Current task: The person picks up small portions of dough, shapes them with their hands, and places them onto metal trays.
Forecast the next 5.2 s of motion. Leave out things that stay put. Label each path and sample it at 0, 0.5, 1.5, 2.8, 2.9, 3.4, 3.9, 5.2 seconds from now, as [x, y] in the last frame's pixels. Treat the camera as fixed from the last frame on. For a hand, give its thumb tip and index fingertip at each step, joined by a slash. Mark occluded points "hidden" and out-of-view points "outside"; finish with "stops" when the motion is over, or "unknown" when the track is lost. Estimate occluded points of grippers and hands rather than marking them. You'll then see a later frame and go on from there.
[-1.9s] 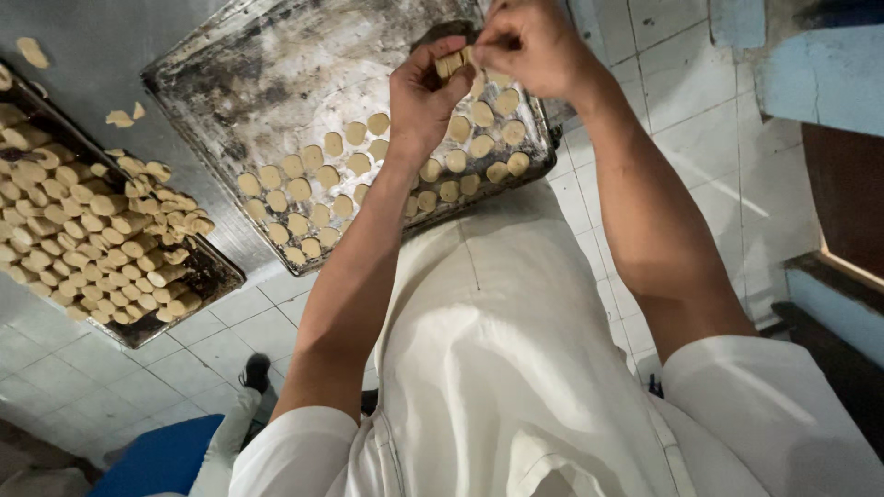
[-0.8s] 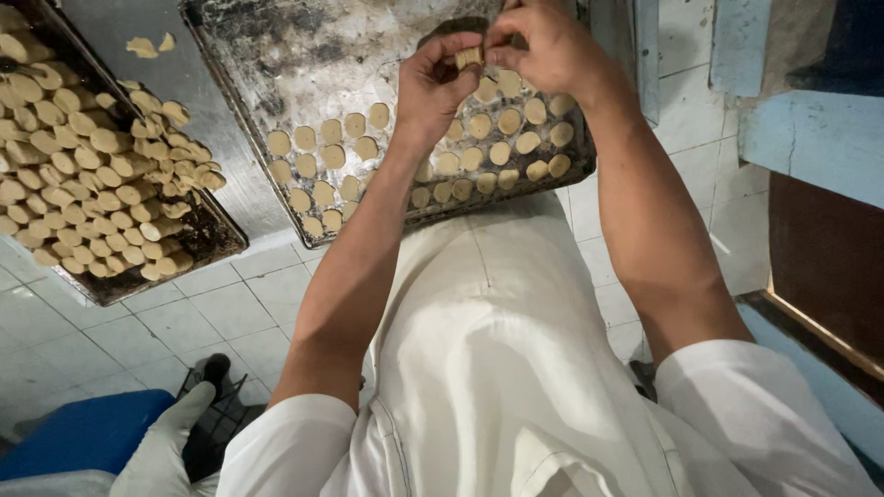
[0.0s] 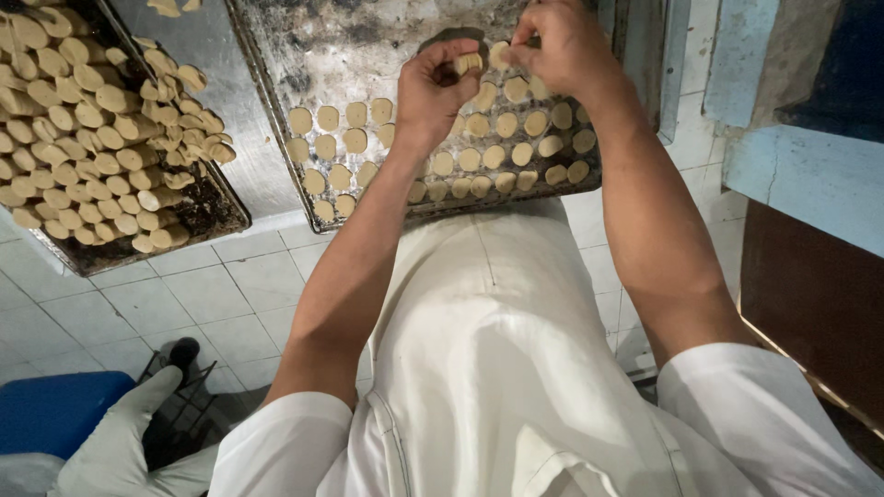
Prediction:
stack of dough slices: [468, 64] [458, 59] [448, 52] [411, 50] [423, 50] [406, 54] [403, 48] [386, 54]
left hand: [479, 77]/[476, 46] [466, 74]/[462, 44] [455, 66]/[450, 35] [423, 67]/[406, 32] [429, 66]/[411, 33] [411, 61]/[399, 72] [406, 61]/[398, 70] [392, 67]/[392, 78]
right hand: [492, 59]/[513, 48] [482, 57]/[500, 45] [481, 39]/[493, 29] [452, 60]/[459, 47] [439, 57]/[446, 46] [436, 52]/[452, 38] [424, 43]/[434, 32] [417, 42]/[434, 31]

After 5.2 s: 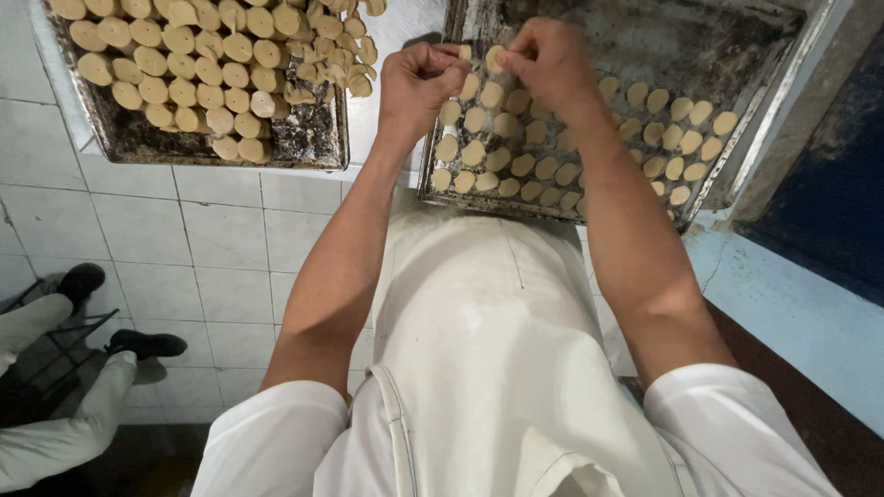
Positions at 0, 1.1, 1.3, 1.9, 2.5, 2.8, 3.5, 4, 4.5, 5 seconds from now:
stack of dough slices: [464, 54] [495, 50] hidden hidden hidden hidden hidden hidden hidden hidden
stack of dough slices: [225, 148] [225, 148] [225, 148] [225, 148] [248, 158] [282, 61] [474, 3] [520, 16] [539, 20] [580, 27]
round dough slice: hidden hidden hidden hidden hidden hidden [503, 12] [498, 7] [492, 2] outside
left hand: [464, 68]/[459, 78] [474, 47]/[474, 44] [452, 48]/[458, 50] [232, 148]/[171, 109] [271, 171]/[241, 142] [289, 67]/[269, 31] [461, 27]/outside [492, 45]/[493, 14] [495, 50]/[502, 25] [515, 57]/[522, 30]
right hand: [492, 56]/[508, 53] [521, 43]/[522, 50] [549, 17]/[544, 28] [412, 1]/outside [531, 36]/[535, 29] [507, 24]/[513, 17] [488, 22]/[502, 28] [504, 40]/[513, 40] [510, 45]/[517, 44] [529, 49]/[536, 44]

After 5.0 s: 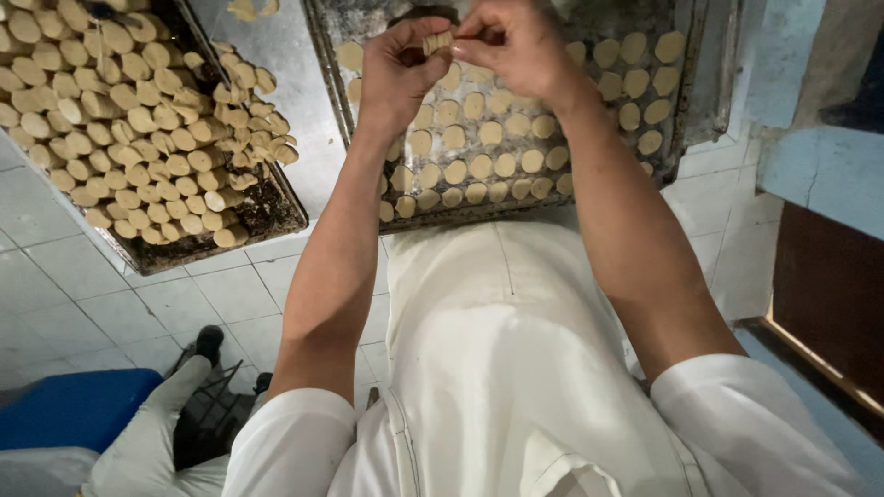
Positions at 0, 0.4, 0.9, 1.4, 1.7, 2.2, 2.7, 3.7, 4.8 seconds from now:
stack of dough slices: [438, 41] [434, 36] [424, 42] [431, 50] [477, 24] [479, 27] [504, 24] [569, 15] outside
left hand: [447, 54]/[445, 25] [444, 47]/[441, 18] [434, 51]/[428, 21] [446, 61]/[440, 29] [487, 39]/[486, 1] [480, 47]/[480, 15] [500, 39]/[501, 10] [545, 17]/[547, 18] outside
right hand: [456, 42]/[462, 34] [469, 35]/[487, 28] [474, 34]/[483, 31] [497, 78]/[502, 76] [521, 13]/[531, 5] [499, 30]/[504, 26] [528, 24]/[540, 21] [575, 14]/[575, 22] unknown

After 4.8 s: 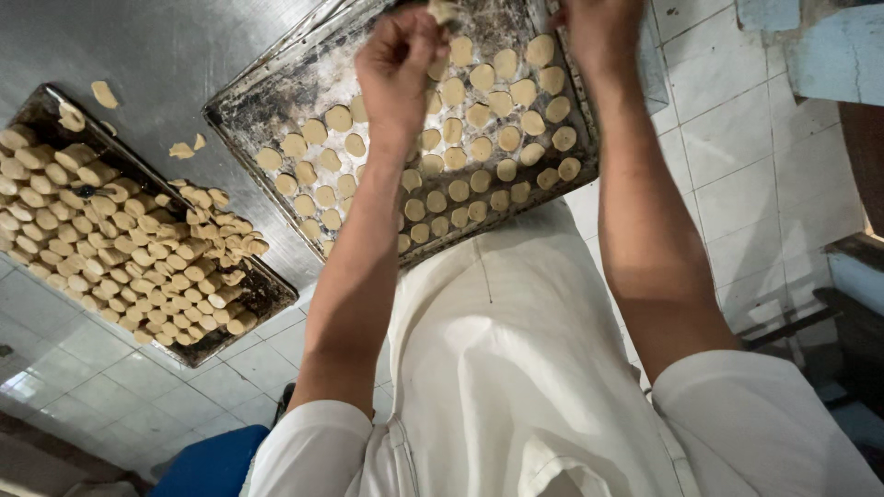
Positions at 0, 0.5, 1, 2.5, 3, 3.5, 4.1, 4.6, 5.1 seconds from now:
stack of dough slices: [439, 14] [440, 31] [456, 34] [393, 52] [341, 118] [364, 110] hidden hidden hidden
left hand: [436, 29]/[441, 27] [450, 48]/[441, 6] [458, 50]/[446, 40] [400, 66]/[392, 69] [345, 136]/[347, 128] [359, 120]/[362, 115] [356, 130]/[348, 119] [231, 204]/[221, 194] [201, 101]/[207, 97]

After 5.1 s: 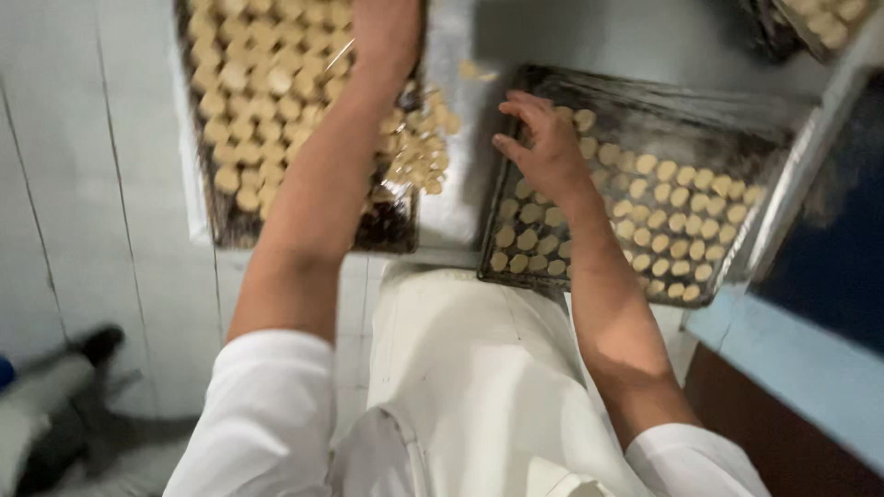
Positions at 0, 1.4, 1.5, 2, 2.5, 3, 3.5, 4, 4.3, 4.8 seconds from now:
stack of dough slices: hidden [531, 115] [539, 113] [541, 116] [538, 119] [539, 118] [559, 121] [575, 125] [584, 130] [610, 138]
left hand: [401, 2]/[405, 4] [537, 128]/[543, 105] [539, 130]/[547, 105] [546, 133]/[554, 103] [540, 135]/[547, 111] [543, 130]/[547, 110] [563, 134]/[569, 113] [573, 137]/[581, 117] [582, 141]/[590, 122] [602, 147]/[598, 132]
right hand: [500, 141]/[505, 112] [559, 123]/[572, 125] [556, 126]/[567, 125] [558, 118]/[554, 121] [595, 117]/[605, 100] [571, 124]/[577, 130] [588, 127]/[599, 132] [589, 133]/[595, 137] [602, 140]/[608, 144] [622, 144]/[628, 149]

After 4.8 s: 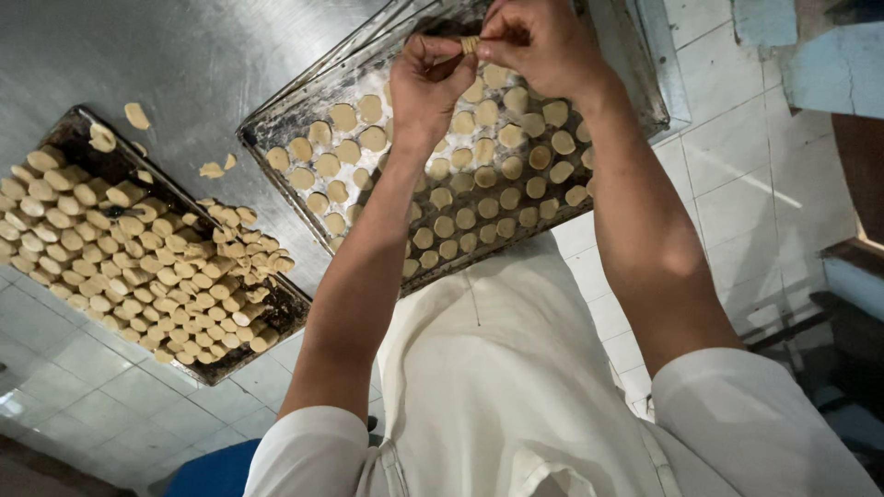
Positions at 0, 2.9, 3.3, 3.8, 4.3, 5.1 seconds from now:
stack of dough slices: hidden hidden [323, 103] [326, 103] [340, 94] [347, 78]
right hand: [484, 43]/[495, 42] [374, 75]/[379, 61] [343, 101]/[346, 90] [347, 100]/[358, 98] [362, 81]/[370, 86] [388, 58]/[402, 54]

